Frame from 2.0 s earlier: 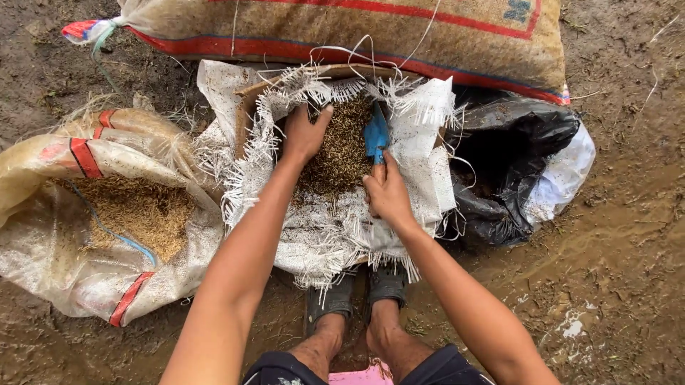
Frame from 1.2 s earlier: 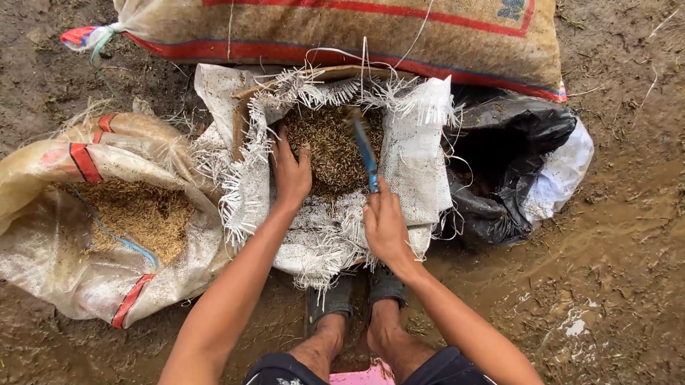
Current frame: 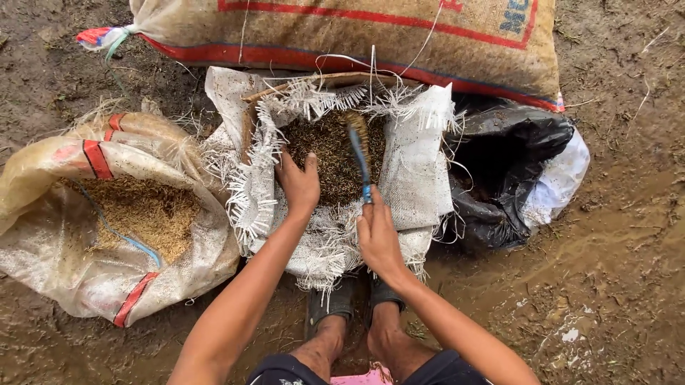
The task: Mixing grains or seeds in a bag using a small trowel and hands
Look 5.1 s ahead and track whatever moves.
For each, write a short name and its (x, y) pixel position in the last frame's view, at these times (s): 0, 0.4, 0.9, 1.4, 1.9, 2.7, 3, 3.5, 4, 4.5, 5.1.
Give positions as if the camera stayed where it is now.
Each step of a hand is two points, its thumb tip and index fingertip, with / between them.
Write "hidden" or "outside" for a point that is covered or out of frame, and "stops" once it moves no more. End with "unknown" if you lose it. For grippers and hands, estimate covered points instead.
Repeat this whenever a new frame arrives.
small blue trowel with wooden handle: (362, 169) (381, 180) (359, 167) (378, 153) (371, 155) (371, 145) (364, 161) (372, 153) (369, 153) (358, 175) (390, 162)
left hand: (310, 152)/(285, 148) (347, 157)/(317, 151) (313, 144)/(302, 138) (335, 112)/(317, 117) (318, 105)/(325, 116) (329, 106)/(314, 113) (308, 109)/(317, 119) (330, 118)/(304, 119) (311, 115)/(319, 120) (332, 124)/(307, 118) (358, 119)/(339, 115)
right hand: (361, 221)/(372, 192) (371, 212)/(386, 195) (361, 214)/(370, 186) (368, 186)/(385, 169) (373, 200)/(385, 175) (371, 183)/(382, 162) (373, 204)/(378, 178) (368, 180)/(381, 163) (370, 191)/(379, 165) (369, 221)/(374, 195) (383, 192)/(395, 175)

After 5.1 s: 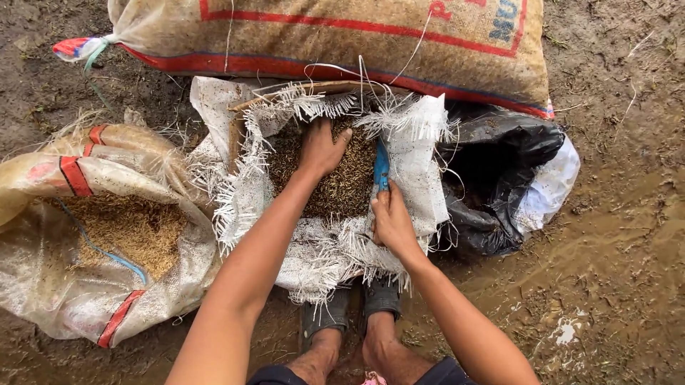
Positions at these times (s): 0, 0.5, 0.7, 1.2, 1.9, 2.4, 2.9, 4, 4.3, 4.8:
small blue trowel with wooden handle: (382, 171) (366, 159) (355, 171) (372, 176) (383, 176) (341, 178) (373, 177) (353, 189) (363, 172) (360, 151)
left hand: (349, 128)/(330, 123) (309, 132)/(289, 133) (304, 126)/(296, 133) (327, 141)/(335, 143) (334, 179)/(331, 163) (292, 151)/(291, 147) (309, 180)/(276, 171) (299, 169)/(293, 153) (299, 149)/(288, 145) (316, 120)/(296, 127)
right hand: (375, 203)/(388, 185) (362, 199)/(373, 176) (370, 216)/(375, 186) (376, 210)/(383, 193) (379, 221)/(393, 199) (351, 224)/(355, 199) (372, 217)/(380, 199) (358, 219)/(357, 198) (367, 221)/(376, 195) (360, 187)/(371, 162)

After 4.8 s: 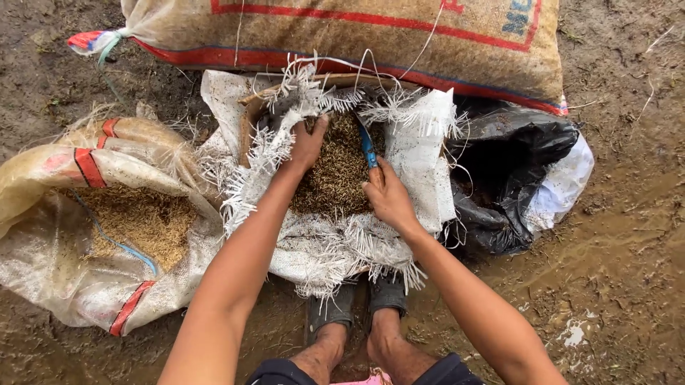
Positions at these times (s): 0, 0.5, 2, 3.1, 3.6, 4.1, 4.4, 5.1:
small blue trowel with wooden handle: (368, 148) (376, 166) (387, 168) (407, 171) (382, 182) (363, 203) (364, 203) (392, 172)
left hand: (324, 116)/(304, 123) (315, 136)/(302, 139) (347, 209)/(344, 219) (351, 195)/(353, 189) (342, 166)/(302, 166) (323, 166)/(316, 159) (316, 158)/(309, 149) (322, 151)/(302, 139)
right hand: (368, 183)/(380, 159) (378, 216)/(390, 189) (385, 220)/(401, 197) (407, 214)/(415, 195) (365, 228)/(380, 201) (365, 232)/(369, 207) (364, 227)/(369, 204) (388, 226)/(397, 195)

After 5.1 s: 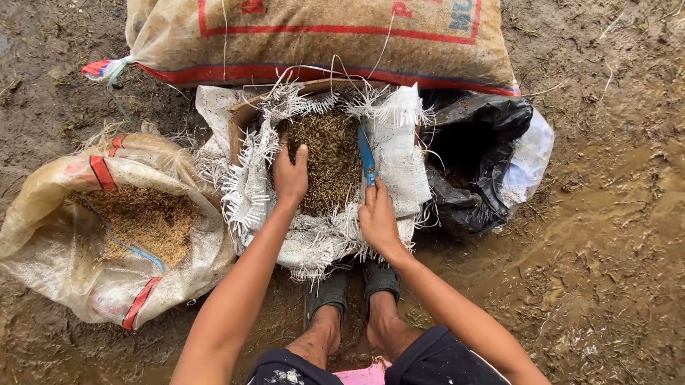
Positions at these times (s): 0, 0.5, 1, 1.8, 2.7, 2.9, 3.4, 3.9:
small blue trowel with wooden handle: (366, 158) (348, 158) (344, 184) (362, 152) (339, 192) (341, 186) (364, 160) (351, 143)
left hand: (304, 146)/(287, 139) (306, 122)/(283, 131) (321, 137)/(300, 133) (300, 162)/(279, 150) (302, 141)/(295, 142) (296, 139)/(292, 140) (304, 134)/(285, 140) (316, 118)/(295, 126)
right hand: (366, 206)/(373, 179) (347, 194)/(361, 175) (341, 198)/(349, 184) (360, 202)/(373, 171) (342, 209)/(345, 195) (343, 205)/(344, 190) (355, 205)/(373, 181) (348, 176)/(359, 154)

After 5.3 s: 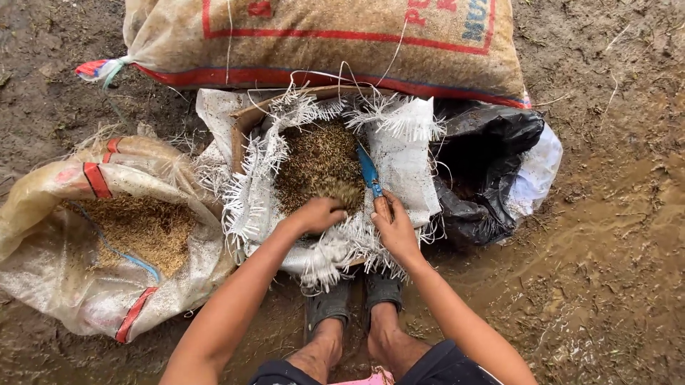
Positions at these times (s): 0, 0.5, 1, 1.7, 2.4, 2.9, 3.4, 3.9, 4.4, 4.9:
small blue trowel with wooden handle: (369, 173) (373, 168) (372, 170) (355, 170) (338, 173) (355, 153) (334, 163) (369, 169) (351, 164) (351, 177)
left hand: (345, 217)/(344, 214) (356, 212)/(355, 196) (332, 217)/(328, 211) (316, 154)/(290, 161) (301, 151)/(312, 173) (326, 121)/(314, 142) (318, 194)/(316, 190) (319, 159)/(314, 153) (336, 133)/(327, 125) (300, 154)/(291, 166)
right hand: (371, 218)/(383, 194) (379, 213)/(391, 194) (376, 217)/(387, 198) (355, 206)/(361, 194) (344, 223)/(352, 194) (350, 188)/(366, 168) (348, 210)/(356, 183) (365, 211)/(381, 197) (353, 193)/(361, 186) (356, 198)/(360, 188)

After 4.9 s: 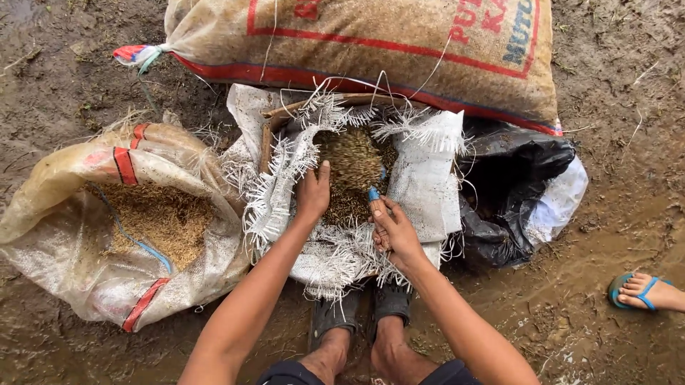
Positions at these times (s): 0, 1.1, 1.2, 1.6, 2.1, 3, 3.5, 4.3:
small blue trowel with wooden handle: (374, 190) (398, 187) (403, 188) (404, 185) (400, 186) (379, 191) (373, 196) (387, 177)
left hand: (325, 163)/(312, 172) (378, 229)/(374, 221) (378, 240)/(374, 238) (389, 221)/(386, 215) (341, 223)/(330, 222) (334, 169)/(314, 167) (335, 162)/(323, 161) (323, 156)/(328, 184)
right hand: (378, 212)/(381, 202) (390, 232)/(408, 211) (394, 231)/(412, 211) (394, 226)/(414, 210) (387, 227)/(406, 208) (377, 228)/(384, 212) (374, 222)/(380, 207) (386, 231)/(400, 207)

